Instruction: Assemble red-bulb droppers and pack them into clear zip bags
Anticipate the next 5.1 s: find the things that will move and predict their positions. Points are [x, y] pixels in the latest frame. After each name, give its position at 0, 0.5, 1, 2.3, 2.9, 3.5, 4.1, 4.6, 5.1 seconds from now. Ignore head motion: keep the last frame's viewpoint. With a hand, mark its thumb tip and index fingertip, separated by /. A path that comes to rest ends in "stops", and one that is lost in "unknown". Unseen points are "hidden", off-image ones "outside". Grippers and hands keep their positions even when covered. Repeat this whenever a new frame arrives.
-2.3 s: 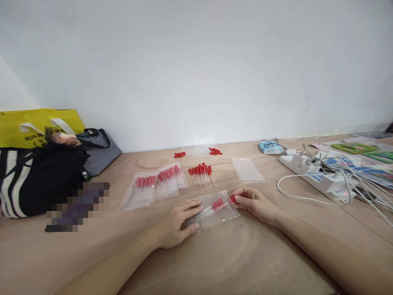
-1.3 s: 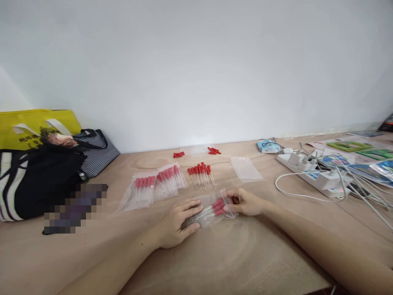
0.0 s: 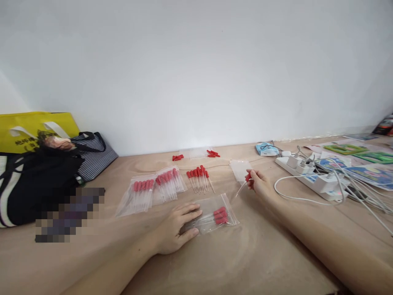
clear zip bag: [213, 214] [213, 214] [211, 214] [213, 215] [213, 214] [211, 214] [211, 212] [205, 216] [151, 185]
red-bulb dropper: [243, 185] [233, 192] [212, 210] [210, 210] [210, 210] hidden hidden hidden hidden
red-bulb dropper: [209, 180] [209, 180] [209, 180] [225, 175] [234, 189] [211, 206] [207, 207] hidden hidden
left hand: [196, 232]/[205, 214] [196, 230]/[203, 212] [197, 231]/[203, 207] [196, 232]/[204, 213] [196, 230]/[203, 211] [196, 230]/[204, 206] [197, 230]/[204, 211] [210, 212]/[206, 196] [158, 181]/[154, 179]
right hand: [249, 170]/[246, 171] [243, 179]/[241, 181] [222, 200]/[224, 203] [227, 175]/[224, 169] [234, 185]/[239, 180] [221, 199]/[220, 200] [222, 192]/[224, 196] [218, 201]/[221, 204] [241, 179]/[240, 176]

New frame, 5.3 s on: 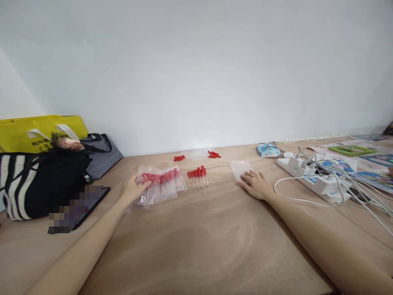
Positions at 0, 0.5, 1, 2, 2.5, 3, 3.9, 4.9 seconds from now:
clear zip bag: [243, 172] [240, 176] [227, 203] [202, 213] stops
red-bulb dropper: hidden hidden [206, 178] [207, 178] [227, 183] [226, 186] [227, 193] [206, 217]
left hand: [151, 180]/[144, 176] [181, 201]/[183, 193] [206, 218]/[212, 208] [192, 230]/[202, 218] [194, 229]/[203, 216] [194, 229]/[203, 216] [194, 228]/[203, 212] [197, 229]/[206, 215]
right hand: [239, 182]/[239, 178] [236, 185]/[237, 190] [220, 209]/[216, 202] [203, 163]/[205, 167] [232, 169]/[233, 175] [231, 170]/[233, 177] [236, 178]/[236, 184] [219, 217]/[221, 209]

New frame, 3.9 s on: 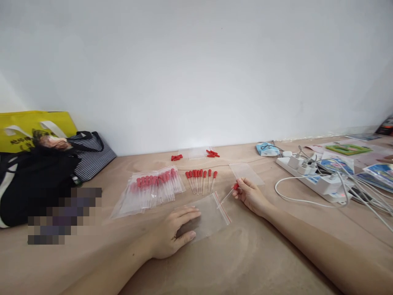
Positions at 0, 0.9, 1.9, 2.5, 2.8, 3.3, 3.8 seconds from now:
red-bulb dropper: [228, 195] [206, 222] [210, 219] stops
red-bulb dropper: [213, 182] [213, 182] hidden [222, 198] [211, 212] [207, 215] [207, 215]
red-bulb dropper: [209, 180] [209, 180] [209, 180] [209, 180] [209, 180] [209, 180] [220, 182]
right hand: [237, 179]/[237, 184] [220, 220]/[222, 212] unknown

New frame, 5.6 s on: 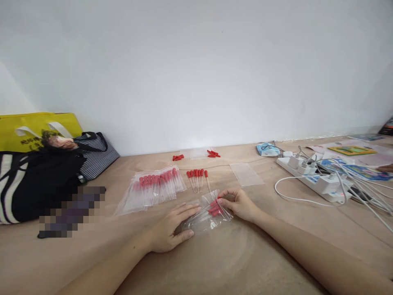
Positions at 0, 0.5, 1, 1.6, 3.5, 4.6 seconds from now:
red-bulb dropper: [208, 180] [208, 180] [225, 174] [233, 182] hidden [204, 203]
red-bulb dropper: hidden [202, 179] [202, 179] [202, 179] [202, 179] [233, 181]
left hand: [193, 233]/[202, 209] [189, 227]/[200, 217] [189, 229]/[200, 217] [189, 229]/[198, 210] [191, 226]/[201, 211] [189, 227]/[202, 215]
right hand: [218, 201]/[219, 202] [210, 177]/[212, 174] [227, 169]/[226, 160] [235, 177]/[239, 173] unknown

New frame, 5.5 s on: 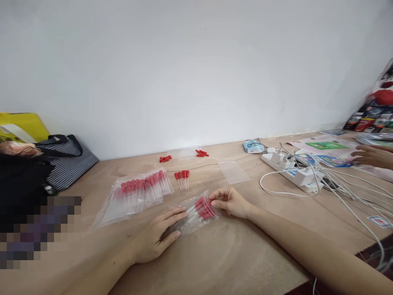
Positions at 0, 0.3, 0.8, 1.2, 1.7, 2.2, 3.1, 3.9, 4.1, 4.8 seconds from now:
clear zip bag: [195, 214] [196, 213] [196, 214] [192, 215] [180, 217] [132, 192] [128, 199] stops
clear zip bag: [233, 172] [233, 172] [233, 172] [233, 172] [233, 172] [231, 172] [190, 238] [187, 230] [190, 224] [191, 221]
red-bulb dropper: hidden hidden hidden hidden hidden [188, 182] [188, 182] [207, 174] [210, 174] [232, 180]
bunch of red-bulb droppers: [181, 182] [181, 182] [181, 182] [181, 182] [181, 182] [181, 182] [181, 182] [201, 174] [203, 174] [206, 178]
left hand: [177, 232]/[189, 214] [177, 232]/[189, 215] [177, 233]/[190, 216] [179, 234]/[189, 218] [188, 217]/[186, 200] [143, 188]/[131, 181] [178, 229]/[192, 224] [183, 229]/[197, 212] [187, 231]/[200, 212] [183, 233]/[192, 220]

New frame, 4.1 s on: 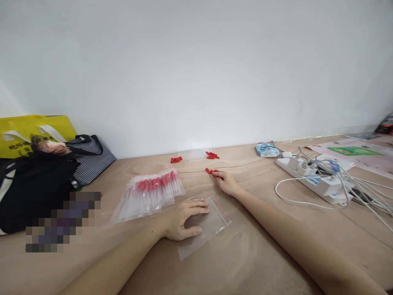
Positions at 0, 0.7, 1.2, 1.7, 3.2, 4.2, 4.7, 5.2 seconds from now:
clear zip bag: [203, 227] [205, 225] [205, 225] hidden [207, 225] [210, 224] stops
red-bulb dropper: [220, 176] [245, 183] [241, 189] [233, 195] [210, 227] stops
red-bulb dropper: hidden [233, 187] [233, 187] [233, 187] [233, 187] [233, 187] [237, 182] [235, 195]
left hand: [199, 233]/[212, 215] [195, 234]/[204, 222] [196, 234]/[204, 221] unknown
right hand: [216, 178]/[210, 174] [240, 173]/[245, 170] [244, 176]/[247, 176] [237, 181]/[240, 180] [219, 220]/[222, 219] [229, 200]/[228, 201] [234, 174]/[233, 169] [238, 186]/[240, 181]

